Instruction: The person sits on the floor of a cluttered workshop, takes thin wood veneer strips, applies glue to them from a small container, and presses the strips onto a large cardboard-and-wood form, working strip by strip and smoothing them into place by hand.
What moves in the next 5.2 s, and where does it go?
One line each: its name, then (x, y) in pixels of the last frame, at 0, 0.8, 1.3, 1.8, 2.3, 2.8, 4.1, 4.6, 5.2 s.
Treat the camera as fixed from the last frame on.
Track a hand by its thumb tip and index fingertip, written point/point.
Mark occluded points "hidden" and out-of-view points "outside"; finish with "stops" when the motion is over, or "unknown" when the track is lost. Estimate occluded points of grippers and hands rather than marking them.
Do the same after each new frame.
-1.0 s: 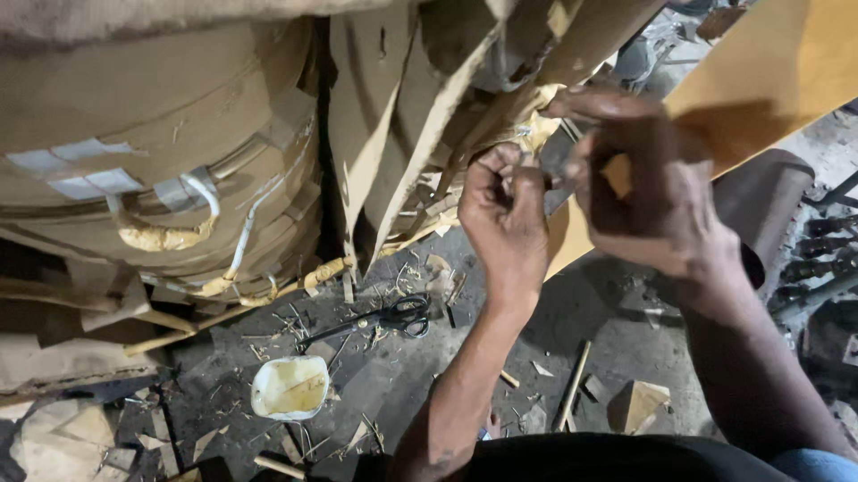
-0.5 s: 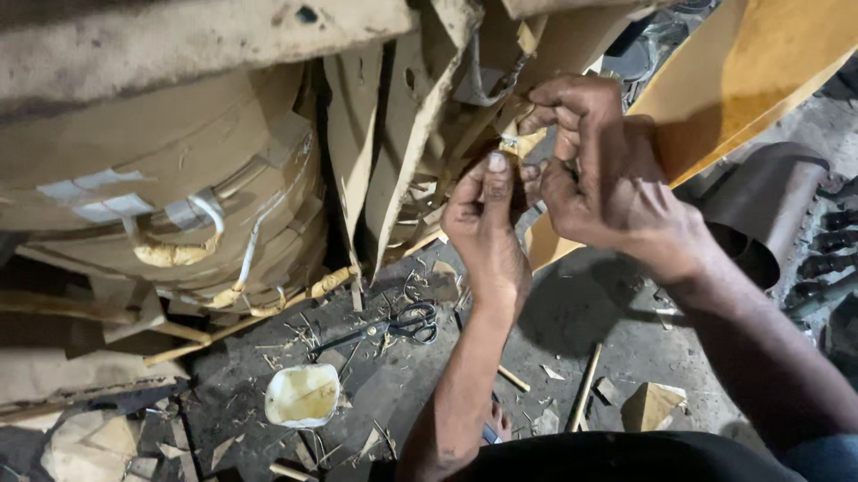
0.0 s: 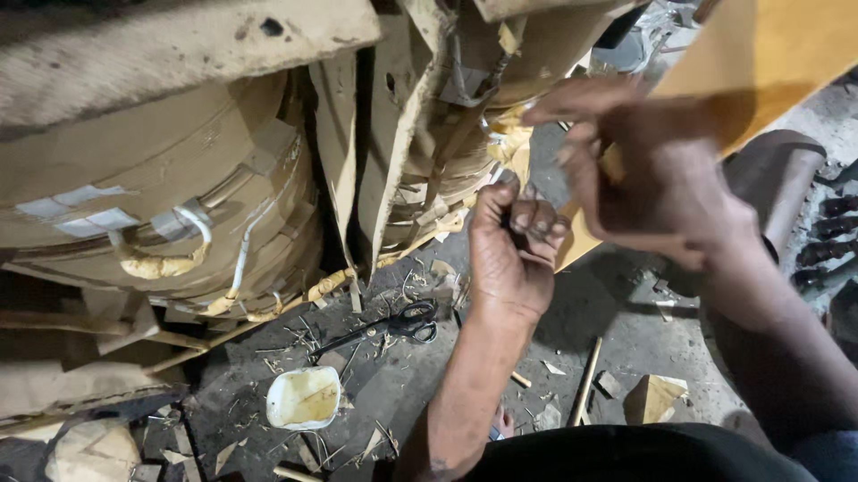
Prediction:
glue-soaked tan paper strip: (511, 145) (498, 169) (503, 210) (501, 112) (536, 105) (511, 141) (524, 118) (516, 143) (517, 149)
left hand: (510, 184)/(507, 206) (516, 179)/(496, 164) (491, 182)/(495, 208) (484, 164)/(488, 129) (494, 173)/(492, 124) (501, 174)/(494, 147) (511, 157)/(514, 169) (503, 172)/(495, 158) (513, 179)/(493, 162)
right hand: (584, 143)/(560, 131) (521, 140)/(509, 124) (520, 152)/(524, 126) (587, 107)/(612, 58) (529, 166)/(548, 126) (525, 165)/(548, 108) (539, 161)/(565, 114) (544, 164)/(528, 100) (555, 116)/(538, 97)

